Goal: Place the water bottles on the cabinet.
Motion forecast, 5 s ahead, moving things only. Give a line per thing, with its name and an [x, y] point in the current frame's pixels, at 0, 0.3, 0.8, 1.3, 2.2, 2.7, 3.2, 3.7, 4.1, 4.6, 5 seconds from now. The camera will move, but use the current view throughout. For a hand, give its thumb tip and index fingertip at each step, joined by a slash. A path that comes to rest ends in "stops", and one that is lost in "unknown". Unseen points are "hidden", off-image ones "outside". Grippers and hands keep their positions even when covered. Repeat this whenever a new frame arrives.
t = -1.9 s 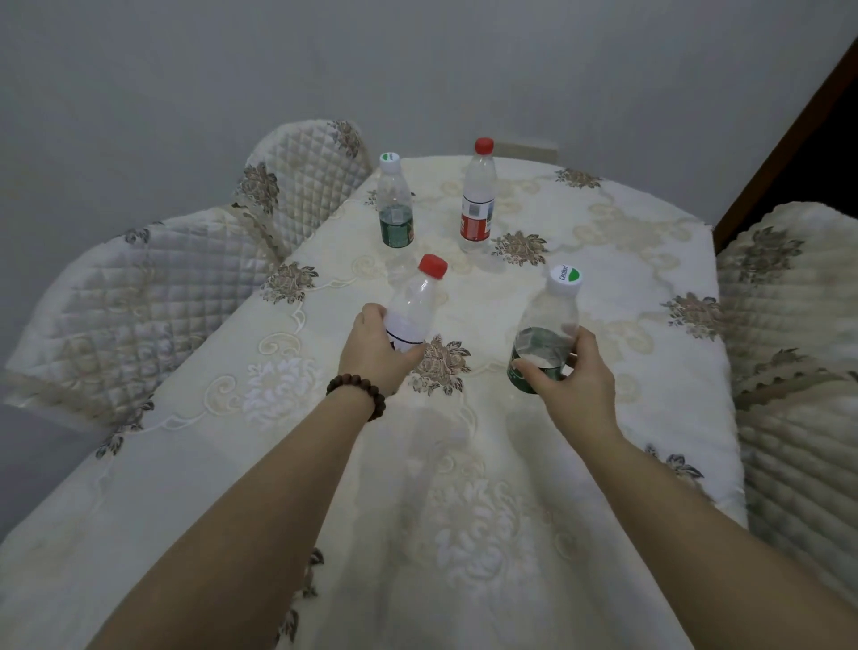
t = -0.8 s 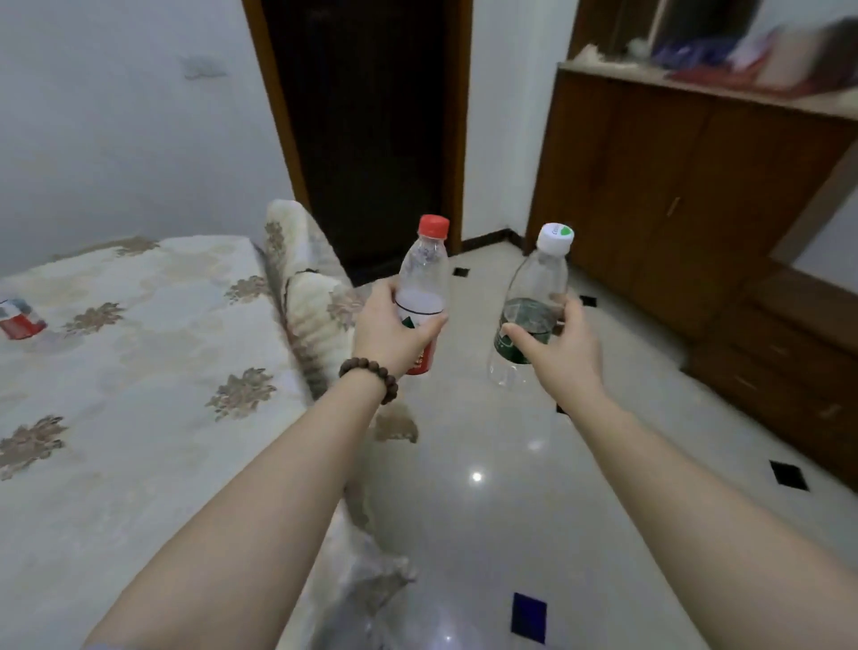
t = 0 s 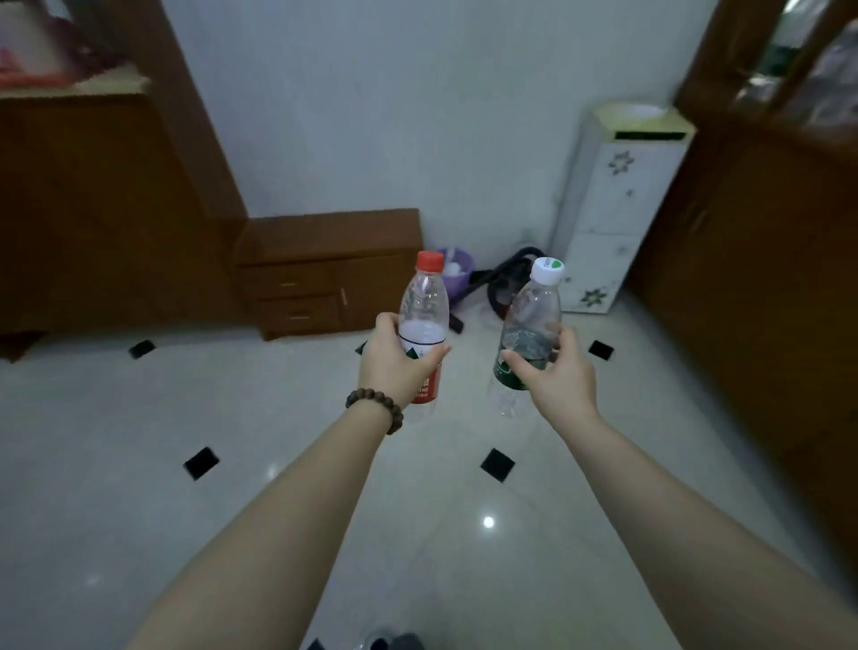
red-capped bottle with red and white label: [424, 332] [541, 291] [595, 204] [681, 182] [839, 90] outside outside outside outside stops
white-capped bottle with green label: [528, 340] [646, 328] [684, 250] [762, 227] outside outside outside stops
left hand: [448, 345]/[411, 327] [561, 308]/[529, 290] [610, 218]/[588, 205] [695, 194]/[677, 181] [854, 98]/[837, 87] outside outside outside outside outside outside
right hand: [505, 351]/[535, 329] [620, 330]/[661, 315] [661, 248]/[700, 244] [741, 223]/[777, 222] outside outside outside outside outside outside outside

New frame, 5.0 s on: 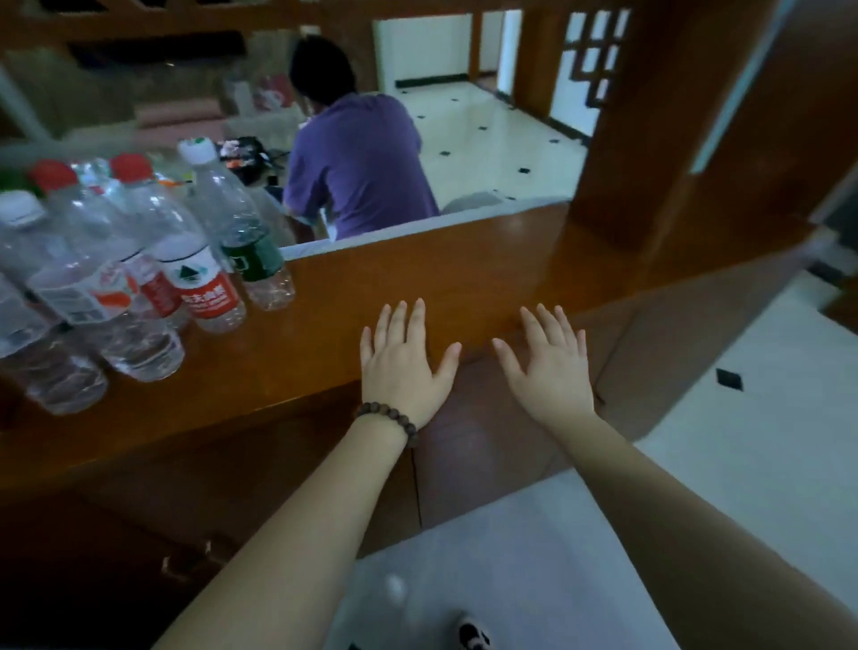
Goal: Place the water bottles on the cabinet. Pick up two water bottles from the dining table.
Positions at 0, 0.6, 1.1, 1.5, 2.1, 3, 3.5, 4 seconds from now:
left hand: [455, 336]/[418, 294] outside unknown
right hand: [497, 337]/[522, 306] outside unknown

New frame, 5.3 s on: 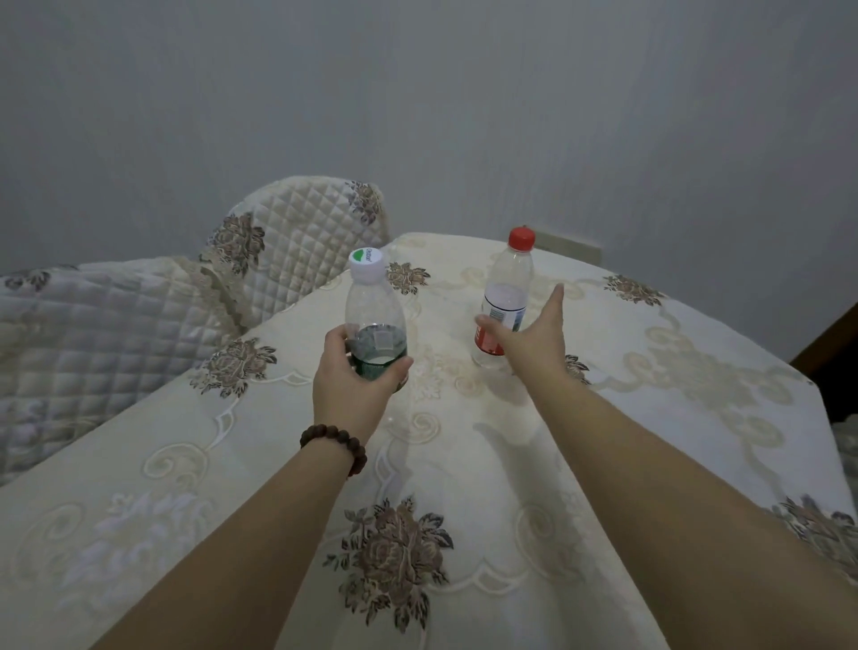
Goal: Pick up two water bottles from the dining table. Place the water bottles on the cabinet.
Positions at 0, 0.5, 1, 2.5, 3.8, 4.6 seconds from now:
white-capped bottle with green label: [375, 332] [365, 353] [381, 478] hidden hidden hidden
red-capped bottle with red and white label: [504, 303] [502, 317] [599, 440] hidden hidden hidden
left hand: [408, 361]/[368, 334] [400, 387]/[360, 355] [451, 547]/[361, 477] unknown
right hand: [477, 316]/[558, 283] [488, 314]/[525, 287] [591, 456]/[639, 388] unknown

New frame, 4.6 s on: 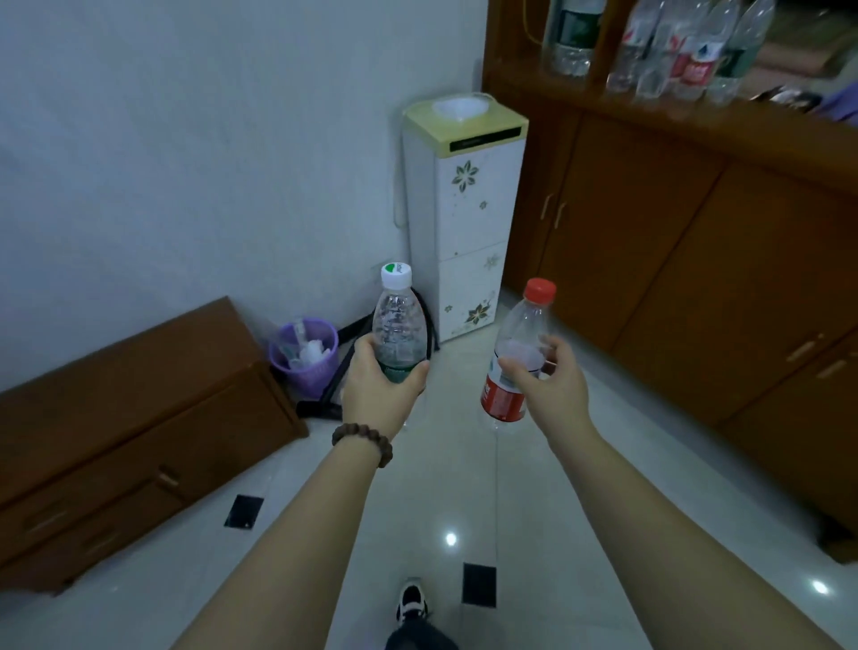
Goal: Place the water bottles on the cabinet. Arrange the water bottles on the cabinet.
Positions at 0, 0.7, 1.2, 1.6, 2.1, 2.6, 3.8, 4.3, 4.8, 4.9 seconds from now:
white-capped bottle with green label: [399, 338] [552, 192] [638, 100] [669, 40] [699, 36] [696, 46] stops
red-capped bottle with red and white label: [516, 358] [631, 242] [707, 141] [736, 65] [735, 53] [730, 58] stops
white-capped clear bottle: hidden [656, 17] [656, 17] [656, 17] [656, 17] [656, 17] [656, 17] [658, 10] outside outside
red-capped bottle with red and white label: hidden [690, 32] [690, 32] [690, 32] [690, 32] [690, 32] [690, 32] [693, 28] [668, 20] [668, 19]
left hand: [431, 363]/[391, 342] [568, 210]/[546, 192] [655, 110]/[631, 95] [682, 49]/[661, 37] [711, 42]/[692, 35] [706, 55]/[685, 47] outside outside outside outside
right hand: [504, 355]/[538, 330] [621, 224]/[656, 218] [703, 121]/[735, 117] [727, 49]/[760, 43] [724, 37]/[757, 33] [719, 45]/[749, 37] outside outside outside outside

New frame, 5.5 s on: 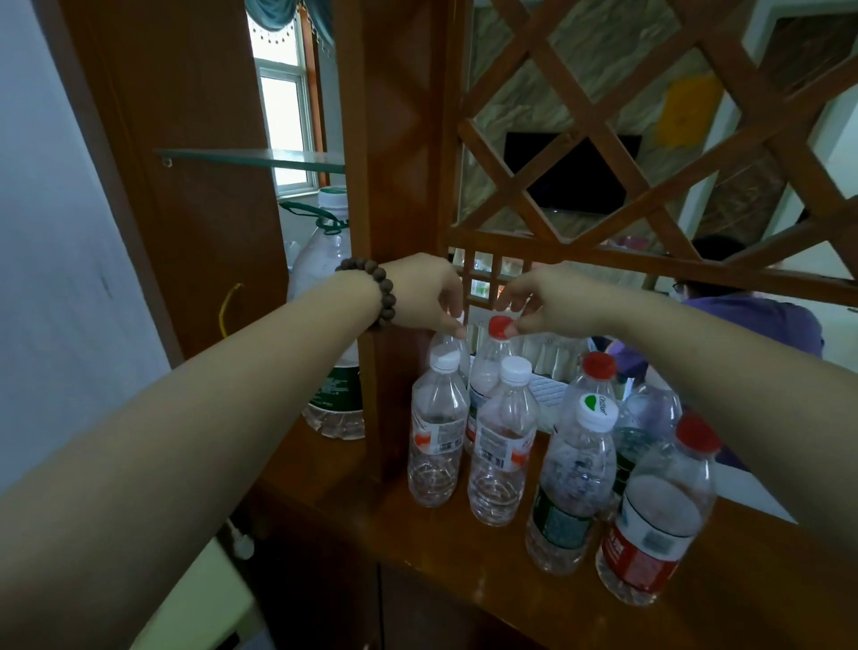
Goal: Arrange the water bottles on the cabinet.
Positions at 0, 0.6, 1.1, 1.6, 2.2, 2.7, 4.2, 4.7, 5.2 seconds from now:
red-capped bottle with red and white label: [581, 399] [581, 399] [581, 399] [581, 399] [581, 399] [569, 394] [533, 422] stops
white-capped bottle with green label: [643, 429] [643, 429] [643, 429] [643, 429] [643, 429] [632, 422] [606, 420] stops
white-capped bottle with green label: [574, 487] [574, 487] [574, 487] [574, 487] [574, 487] [574, 487] [574, 487] [556, 464] [523, 441]
red-capped bottle with red and white label: [657, 515] [657, 515] [657, 515] [657, 515] [657, 515] [657, 515] [657, 515] [640, 504] [580, 456]
white-capped bottle with orange and white label: [437, 429] [430, 428] [422, 414] [420, 407] [424, 429] stops
white-capped bottle with orange and white label: [504, 442] [502, 445] [473, 428] [466, 419] stops
left hand: [472, 329]/[459, 313] [455, 360]/[441, 341] [445, 347]/[445, 326] [442, 337]/[444, 319] [608, 348]/[606, 323] [595, 358]/[595, 340] [629, 412]/[608, 379] [576, 409]/[568, 368] [550, 386]/[550, 351]
right hand: [502, 334]/[495, 309] [510, 388]/[491, 362] [468, 367]/[481, 344] [462, 363]/[474, 335] [642, 352]/[635, 326] [637, 377]/[628, 354] [686, 426]/[654, 366] [657, 447]/[646, 400] [591, 401]/[592, 370]

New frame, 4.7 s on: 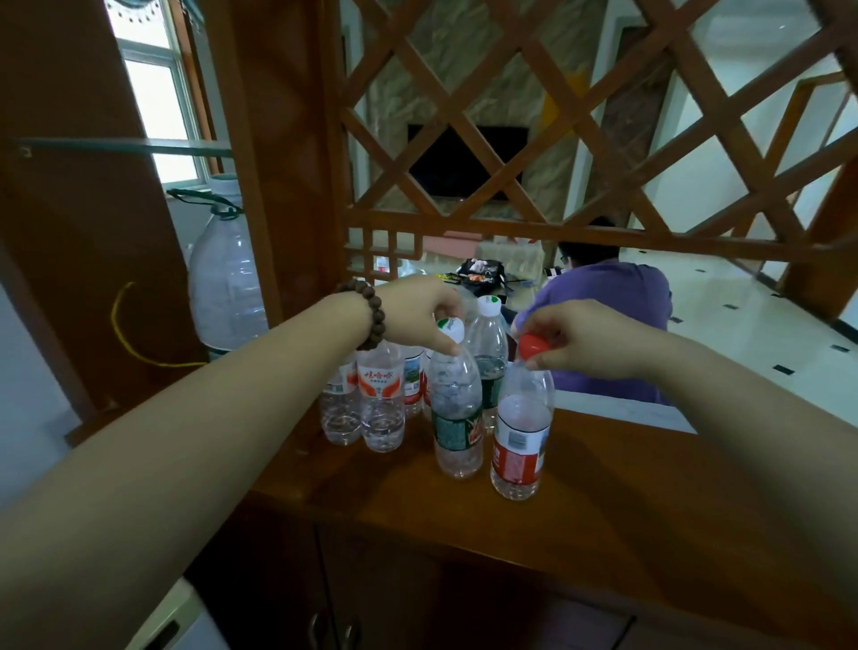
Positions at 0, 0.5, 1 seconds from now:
white-capped bottle with green label: [456, 401] [430, 389] [428, 393]
red-capped bottle with red and white label: [523, 421] [477, 395] [477, 395]
left hand: [462, 348]/[455, 318] [443, 336]/[442, 308] [438, 335]/[438, 305]
right hand: [522, 367]/[515, 335] [475, 342]/[476, 319] [473, 343]/[474, 318]

